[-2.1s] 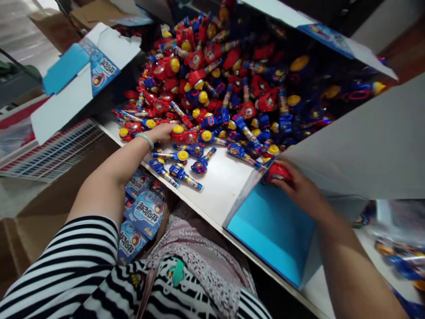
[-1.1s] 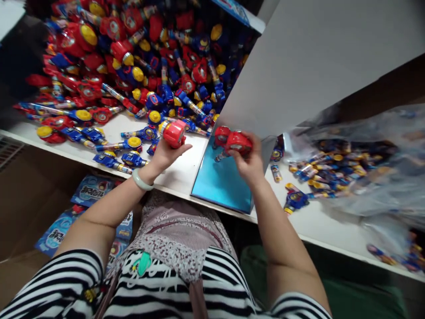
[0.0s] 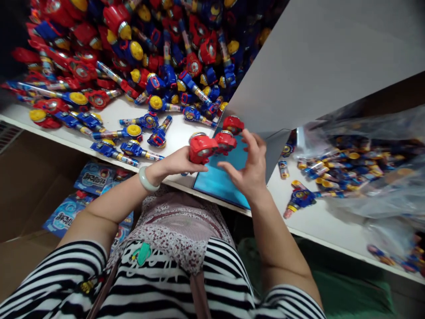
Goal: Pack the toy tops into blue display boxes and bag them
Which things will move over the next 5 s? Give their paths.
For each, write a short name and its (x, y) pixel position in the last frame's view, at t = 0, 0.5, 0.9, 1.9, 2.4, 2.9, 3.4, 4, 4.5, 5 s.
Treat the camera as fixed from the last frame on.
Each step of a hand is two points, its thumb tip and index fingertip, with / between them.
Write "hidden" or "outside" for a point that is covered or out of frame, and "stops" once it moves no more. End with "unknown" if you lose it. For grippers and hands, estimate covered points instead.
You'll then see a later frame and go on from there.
red toy top: (201, 148) (231, 156) (222, 161) stops
blue toy top: hidden hidden (148, 121) (320, 94) (261, 129) (250, 134) (253, 133) (258, 132) stops
blue toy top: hidden hidden hidden hidden (191, 109) (175, 83) (275, 151) (285, 138) (286, 140) (278, 139)
blue toy top: hidden hidden hidden hidden hidden hidden (291, 114) (275, 97) (274, 91) (273, 95)
left hand: (212, 172)/(207, 165) (136, 87)/(130, 83) (139, 117)/(146, 110) unknown
right hand: (214, 161)/(229, 131) (223, 165)/(230, 149) (206, 164)/(205, 143) (292, 108)/(330, 64) (252, 134)/(269, 118) (244, 140)/(258, 124) (276, 147)/(302, 108) (280, 147)/(286, 124) (285, 146)/(287, 125) (279, 146)/(280, 128)

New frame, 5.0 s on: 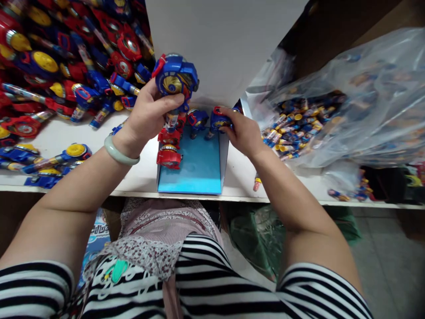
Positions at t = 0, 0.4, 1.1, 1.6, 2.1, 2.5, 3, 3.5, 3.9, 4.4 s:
blue toy top: (175, 78) (175, 80) (214, 129) (202, 135) stops
blue toy top: (118, 132) (118, 132) (118, 132) (114, 131) (113, 130) (236, 132) (227, 139) (218, 137) stops
blue toy top: hidden hidden hidden hidden hidden hidden hidden (110, 116) (141, 146) (141, 146)
left hand: (185, 98)/(184, 85) (184, 100)/(182, 86) (149, 104)/(137, 88) (120, 136)/(111, 124) (137, 144)/(129, 118) (177, 152)/(175, 91) (124, 117)/(111, 116) (113, 137)/(110, 124) (42, 104)/(43, 88) (86, 127)/(93, 119)
right hand: (222, 126)/(219, 109) (223, 130)/(219, 114) (206, 138)/(211, 113) (199, 142)/(198, 122) (199, 144)/(196, 123) (218, 152)/(235, 106) (216, 148)/(232, 130) (216, 142)/(223, 118) (136, 161)/(121, 156) (85, 141)/(90, 86)

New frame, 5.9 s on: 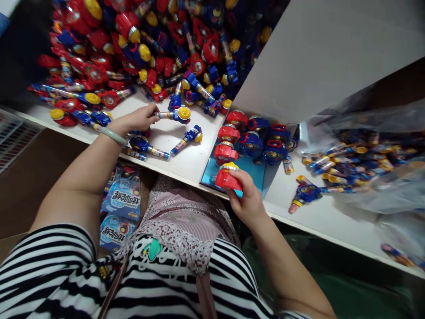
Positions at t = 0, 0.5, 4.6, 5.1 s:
blue toy top: (179, 114) (226, 98) (249, 163) (249, 163)
red toy top: hidden hidden (308, 185) (270, 171)
left hand: (158, 119)/(158, 116) (193, 134)/(199, 142) unknown
right hand: (226, 185)/(230, 167) (241, 155)/(294, 101) (290, 184)/(312, 165) (265, 181)/(267, 163)

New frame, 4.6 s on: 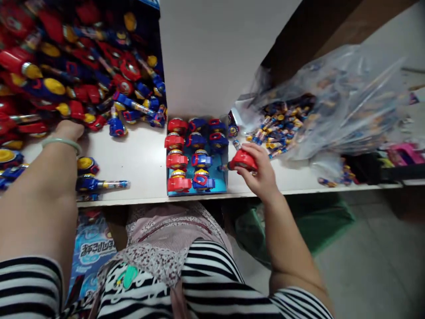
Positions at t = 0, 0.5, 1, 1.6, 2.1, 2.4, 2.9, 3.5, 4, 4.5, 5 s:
red toy top: (243, 161) (218, 159) stops
red toy top: hidden hidden (42, 108) (259, 162) (225, 182) stops
clear plastic tube cap: hidden hidden hidden (138, 177) (171, 185) (150, 179) (221, 224) (245, 240) (240, 235) (237, 227) (240, 229)
blue toy top with candy stick: hidden (255, 163) (255, 163) (255, 163) (255, 163) (257, 165) (274, 170) (271, 193) (275, 197) (284, 202) (266, 203)
right hand: (232, 166)/(238, 145) (217, 170)/(212, 154) (231, 161)/(232, 146) (230, 178)/(263, 138) (220, 192)/(224, 176) (257, 169)/(261, 158) (279, 169)/(275, 165) (286, 197)/(274, 186) (288, 199)/(276, 189) (288, 209)/(293, 188) (263, 212)/(272, 190)

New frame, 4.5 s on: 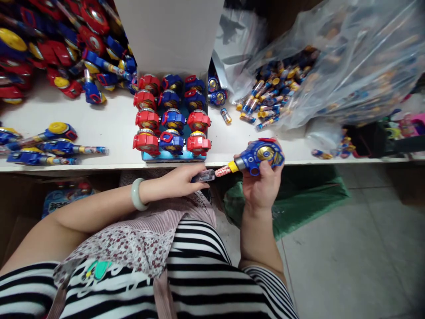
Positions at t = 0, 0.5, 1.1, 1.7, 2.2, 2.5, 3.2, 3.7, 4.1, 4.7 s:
blue display box: (173, 120) (173, 120) (173, 120) (173, 120) (173, 120) (173, 120) (173, 110) (171, 95) (174, 100) (179, 107)
clear plastic tube cap: (203, 176) (206, 176) (205, 174) (206, 178) (209, 171) (250, 150) (255, 145) stops
blue toy top with candy stick: (260, 156) (242, 159) (233, 164) (231, 164) (235, 157) (261, 129) (247, 131) stops
left hand: (210, 185)/(204, 181) (215, 183)/(206, 182) (210, 181)/(204, 177) (213, 178)/(207, 184) (211, 180)/(210, 168) (165, 187)/(175, 180) outside (134, 77)/(123, 35) (141, 115)/(136, 89) (144, 129)/(146, 116)
right hand: (260, 157)/(271, 139) (234, 164)/(248, 144) (224, 166)/(239, 150) (227, 162)/(234, 151) (236, 153)/(236, 150) (257, 124)/(261, 120) unknown

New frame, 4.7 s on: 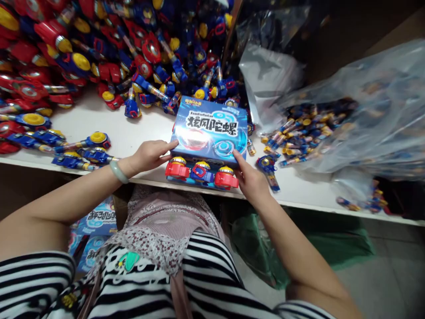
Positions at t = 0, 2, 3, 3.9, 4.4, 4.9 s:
blue display box: (209, 140) (184, 149) (183, 153) (197, 148) stops
clear plastic bag: hidden hidden hidden (200, 105) (187, 133) (181, 122)
left hand: (173, 156)/(177, 144) (129, 135)/(147, 137) (182, 151)/(197, 126) (184, 111)/(164, 24) (129, 86)/(133, 102) unknown
right hand: (235, 170)/(230, 152) (221, 163)/(216, 157) unknown

